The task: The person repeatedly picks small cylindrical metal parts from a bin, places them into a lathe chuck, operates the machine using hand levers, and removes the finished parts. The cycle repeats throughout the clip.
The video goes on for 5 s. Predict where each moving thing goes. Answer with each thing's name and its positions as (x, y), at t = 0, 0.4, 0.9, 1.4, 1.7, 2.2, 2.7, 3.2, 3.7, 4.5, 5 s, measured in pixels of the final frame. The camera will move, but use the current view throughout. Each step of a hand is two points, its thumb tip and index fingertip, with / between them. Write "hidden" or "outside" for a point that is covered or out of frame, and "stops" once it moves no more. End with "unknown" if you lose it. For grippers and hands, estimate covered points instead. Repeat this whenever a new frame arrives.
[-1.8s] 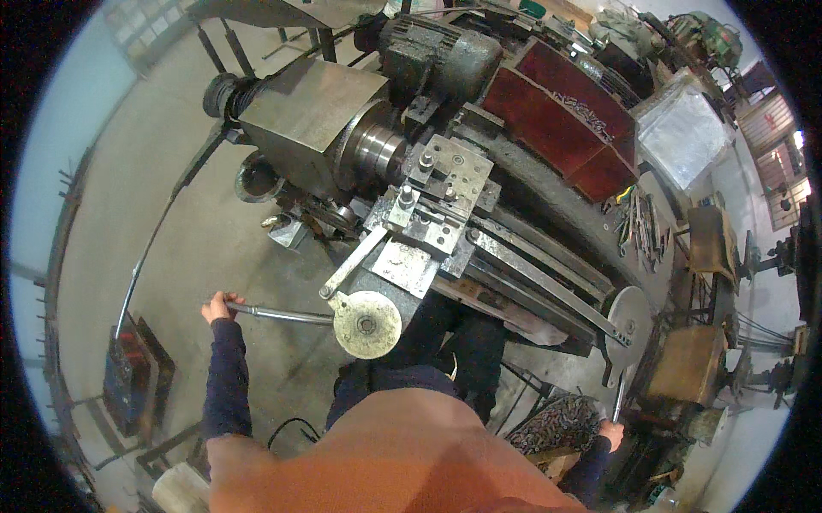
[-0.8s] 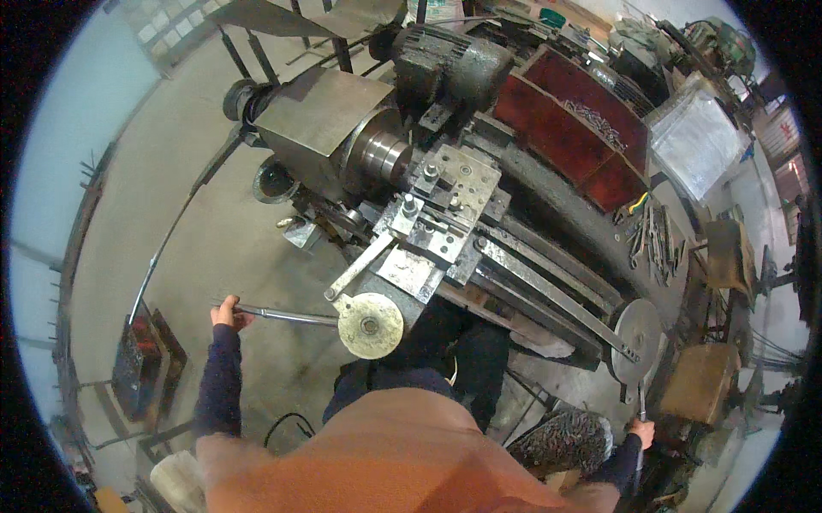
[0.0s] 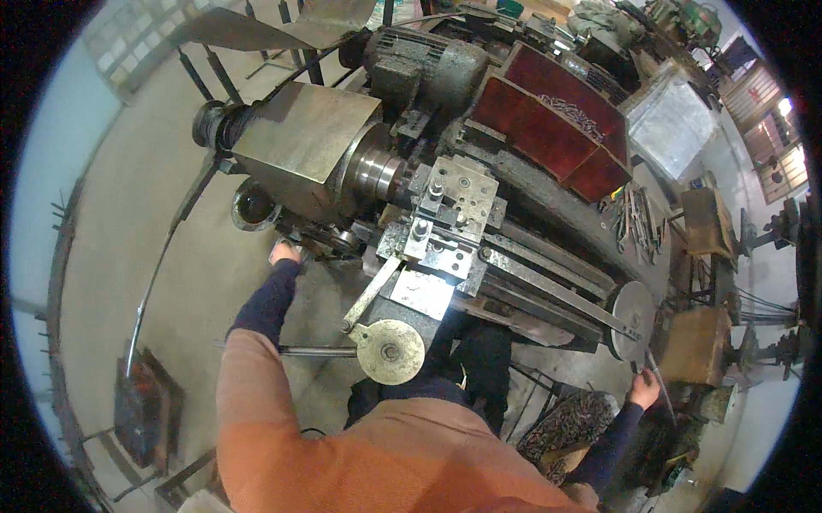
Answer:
steel feed lever on large gray disc: (661, 385) (660, 397) (660, 397) (660, 397) (660, 397) (660, 397) (660, 397) (660, 397) (660, 397) (649, 394) (627, 403)
long steel chuck clamping lever: (163, 254) (163, 254) (191, 264) (182, 321) (182, 321) (182, 321) (190, 301) (154, 254) (158, 269) stops
small hollow cylindrical metal part: hidden hidden (403, 170) (384, 234) (408, 237) (417, 195) (402, 189) hidden hidden hidden hidden
left hand: (289, 248)/(281, 248) (257, 237)/(250, 233) (190, 305)/(185, 316) (352, 233)/(375, 245) (400, 232)/(415, 239) (305, 233)/(305, 215) (197, 315)/(189, 311) (147, 272)/(145, 265) (280, 255)/(272, 247) (218, 321)/(221, 318) (216, 318)/(218, 307)
right hand: (636, 375)/(644, 367) (551, 212)/(542, 184) (407, 179)/(414, 167) (422, 277)/(394, 256) (432, 282)/(415, 258) (423, 210)/(414, 195) (414, 190)/(414, 183) (419, 191)/(416, 179) (560, 251)/(554, 224) (641, 392)/(647, 391) (615, 413)/(623, 415)

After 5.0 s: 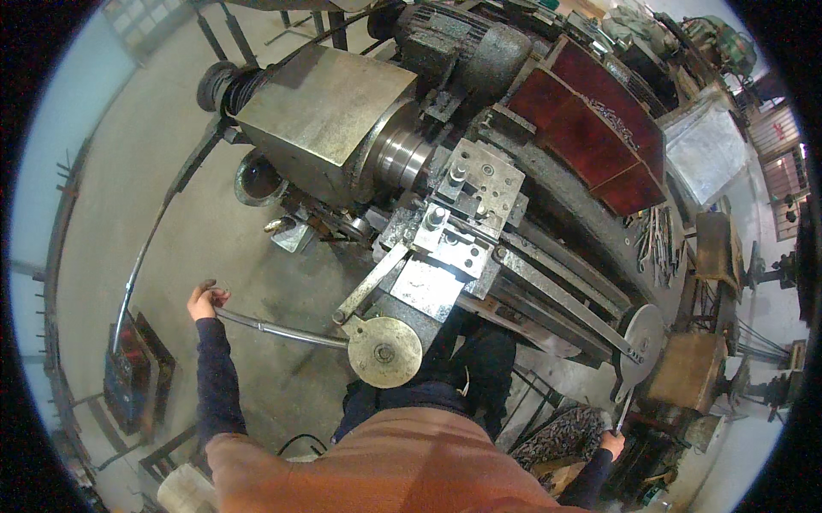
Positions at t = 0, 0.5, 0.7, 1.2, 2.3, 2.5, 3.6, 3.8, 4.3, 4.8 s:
steel feed lever on large gray disc: (620, 421) (620, 420) (620, 420) (619, 422) (628, 412) (627, 414) (615, 419) (632, 422) (655, 413) (655, 419)
left hand: (209, 292)/(212, 280) (208, 285)/(212, 272) (207, 290)/(212, 279) (210, 283)/(212, 270) (210, 279)/(212, 265) (210, 277)/(212, 263) (205, 284)/(209, 274) (202, 290)/(207, 284) (266, 225)/(259, 218) (289, 230)/(281, 223)
right hand: (607, 430)/(615, 433) (606, 432)/(614, 433) (607, 433)/(613, 433) (607, 432)/(613, 433) (620, 418)/(626, 425) (620, 420)/(625, 426) (608, 425)/(613, 428) (630, 412)/(634, 418) (630, 402)/(648, 393) (623, 399)/(630, 391)

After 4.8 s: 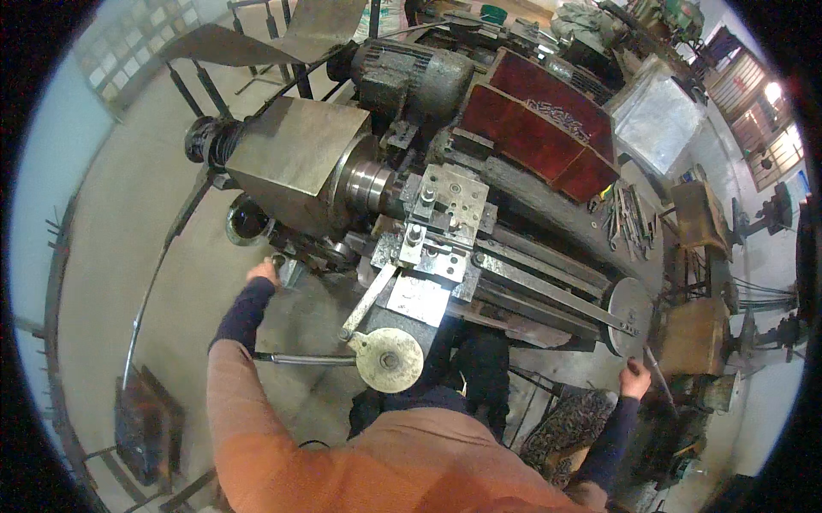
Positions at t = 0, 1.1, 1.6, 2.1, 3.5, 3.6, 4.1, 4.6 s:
long steel chuck clamping lever: (158, 267) (189, 316) stops
small hollow cylindrical metal part: hidden hidden (450, 309) (494, 374) (480, 371) (483, 367) (483, 368) (487, 357)
left hand: (278, 272)/(269, 267) (194, 332)/(188, 345) (370, 321)/(368, 310) (485, 369)/(483, 373) (482, 378)/(474, 378) (484, 375)/(472, 376) (477, 358)/(473, 376) (479, 349)/(476, 367)
right hand: (626, 371)/(631, 362) (394, 191)/(396, 180) (465, 339)/(458, 324) (500, 415)/(499, 397) (486, 414)/(479, 389) (485, 411)/(482, 384) (496, 413)/(482, 376) (508, 402)/(487, 366)

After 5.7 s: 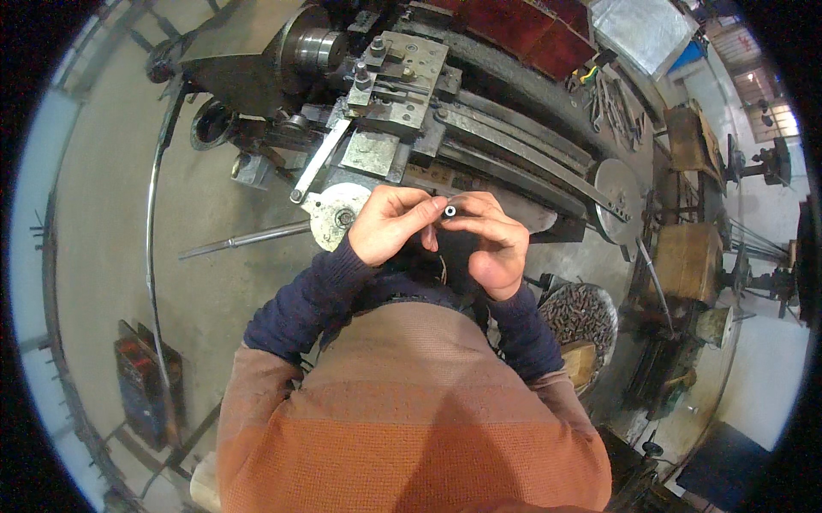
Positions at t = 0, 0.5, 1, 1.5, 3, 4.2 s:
steel feed lever on large gray disc: (658, 285) (658, 285) (658, 285) (658, 285) (658, 285) (642, 314)
long steel chuck clamping lever: (149, 212) (149, 212) (149, 212) (157, 240) (120, 210) (120, 210)
small hollow cylindrical metal part: (450, 210) (435, 194) (364, 104) (345, 61) hidden hidden
left hand: (440, 201)/(440, 227) (424, 193)/(429, 206) (281, 170)/(274, 145) (170, 258)/(159, 259) (204, 172)/(202, 168) (236, 183)/(230, 182)
right hand: (471, 265)/(450, 221) (445, 244)/(430, 208) (393, 127)/(366, 105) (362, 64)/(353, 59) (621, 188)/(615, 172) (631, 289)/(638, 287)

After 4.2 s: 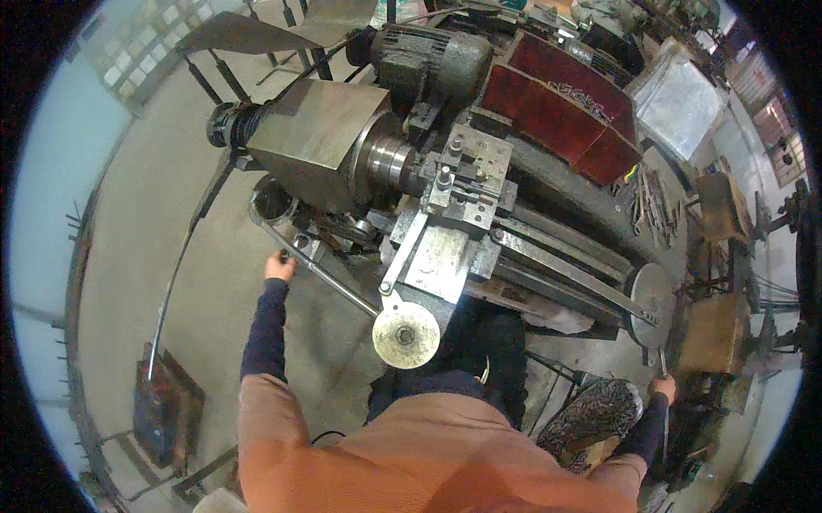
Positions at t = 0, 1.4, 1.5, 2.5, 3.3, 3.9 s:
steel feed lever on large gray disc: (667, 404) (640, 406) (641, 403) (676, 394) stops
long steel chuck clamping lever: (176, 267) (176, 267) (176, 267) (176, 267) (176, 267) (217, 274)
left hand: (292, 257)/(285, 254) (282, 229)/(278, 232) (282, 230)/(277, 232) (303, 246)/(293, 236) (232, 235)/(227, 226) (224, 298)/(210, 307)
right hand: (658, 380)/(665, 378) (628, 427)/(633, 435) (628, 427)/(633, 434) (630, 394)/(643, 386) (479, 193)/(472, 165) (427, 177)/(430, 162)

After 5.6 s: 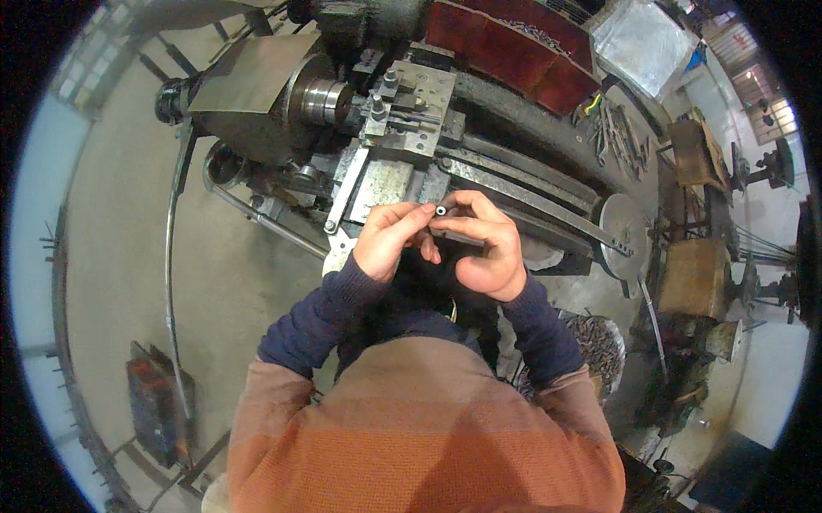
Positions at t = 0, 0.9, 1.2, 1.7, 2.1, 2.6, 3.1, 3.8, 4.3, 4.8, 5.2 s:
small hollow cylindrical metal part: hidden hidden hidden hidden hidden hidden (600, 379) (492, 254) (487, 258) (481, 250) (477, 249)
left hand: (427, 207)/(436, 229) (299, 191)/(308, 194) (288, 193)/(281, 189) (285, 183)/(276, 176) (281, 184)/(271, 177) (278, 185)/(271, 181) (287, 190)/(283, 181) (470, 239)/(479, 266) (473, 247)/(481, 270) (464, 243)/(476, 270) (463, 240)/(474, 265)
right hand: (462, 259)/(441, 223) (527, 108)/(530, 66) (599, 256)/(610, 230) (590, 400)/(590, 397) (581, 398)/(587, 401) (563, 395)/(570, 399) (595, 387)/(594, 381) (506, 308)/(492, 265) (504, 298)/(488, 270) (496, 299)/(483, 262) (494, 294)/(477, 261)

